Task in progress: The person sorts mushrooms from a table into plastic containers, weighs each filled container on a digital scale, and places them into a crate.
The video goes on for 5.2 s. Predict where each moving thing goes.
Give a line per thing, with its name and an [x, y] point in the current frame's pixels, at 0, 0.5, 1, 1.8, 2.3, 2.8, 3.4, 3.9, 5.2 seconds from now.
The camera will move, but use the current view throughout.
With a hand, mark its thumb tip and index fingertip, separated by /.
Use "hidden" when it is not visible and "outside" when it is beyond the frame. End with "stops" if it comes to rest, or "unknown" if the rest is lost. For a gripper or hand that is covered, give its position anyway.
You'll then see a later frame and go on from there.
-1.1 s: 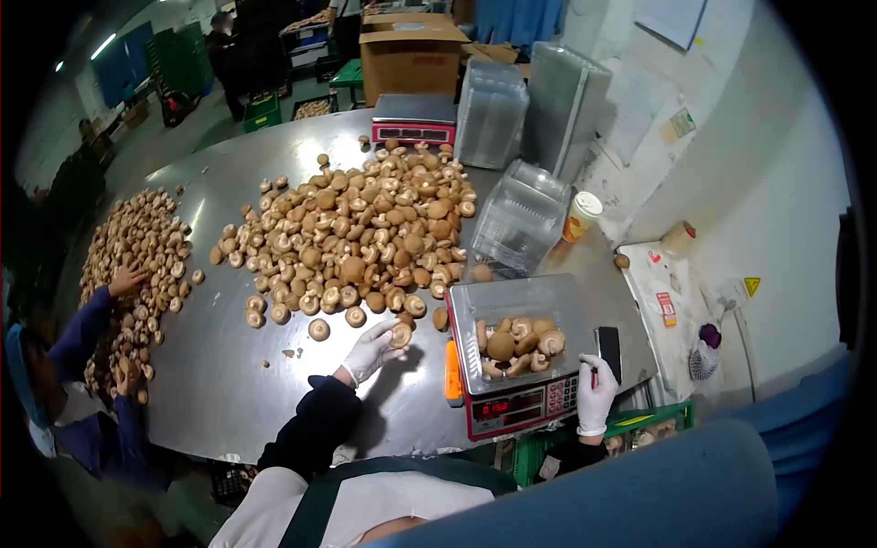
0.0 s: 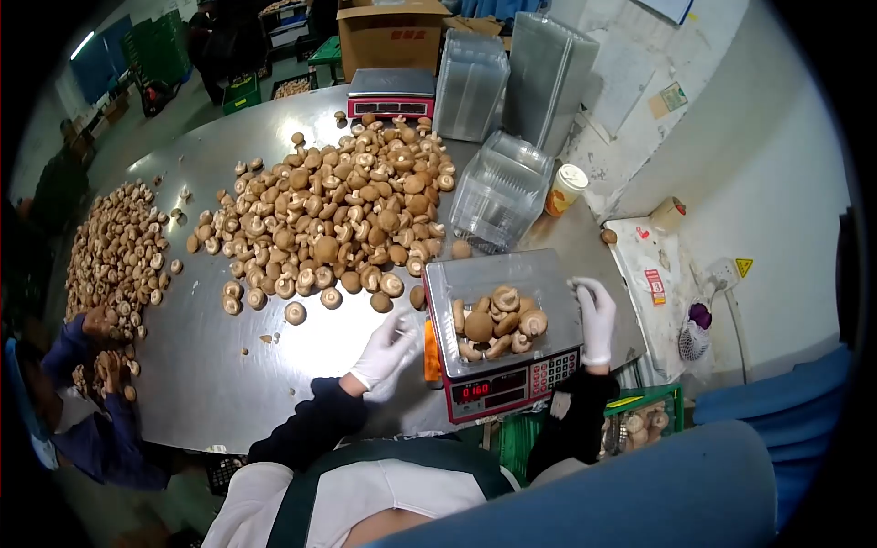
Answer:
clear plastic clamshell of mushrooms: [500, 323] [484, 323] [494, 322] [499, 321] [489, 325] [482, 321] [483, 337] [532, 405] hidden
left hand: [414, 333]/[409, 307] [447, 345]/[440, 344] [388, 310]/[383, 296] [480, 313]/[492, 282] [408, 332]/[407, 309] [421, 328]/[435, 342] [433, 374]/[439, 337] [488, 445]/[501, 416] [394, 413]/[385, 386]
right hand: [579, 290]/[574, 282] [557, 281]/[542, 268] [592, 332]/[584, 316] [538, 330]/[551, 307] [555, 287]/[558, 273] [542, 335]/[538, 315] [528, 376]/[533, 367] [544, 440]/[552, 408] [619, 280]/[622, 269]

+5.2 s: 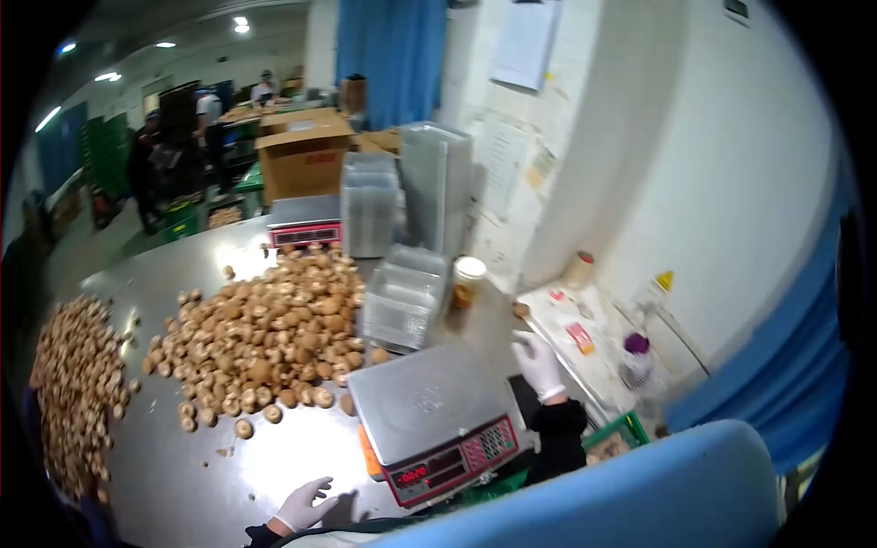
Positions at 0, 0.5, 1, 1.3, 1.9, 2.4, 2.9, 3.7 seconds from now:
empty clear plastic clamshell: [406, 295] [407, 299] [442, 341] [440, 364] [436, 383] stops
handful of brown mushrooms: hidden hidden hidden hidden hidden [231, 406] [225, 397] [280, 406]
left hand: [339, 500]/[328, 480] [299, 505]/[292, 494] [290, 501]/[283, 487] [217, 451]/[202, 435] [204, 433]/[179, 400] [228, 421]/[208, 387] [231, 415]/[213, 381] [284, 432]/[277, 384]
right hand: [515, 345]/[517, 335] [391, 303]/[394, 305] [441, 372]/[435, 363] [394, 447]/[386, 436] [269, 411]/[278, 398] [240, 403]/[247, 384] [224, 411]/[227, 374] [294, 423]/[296, 389]

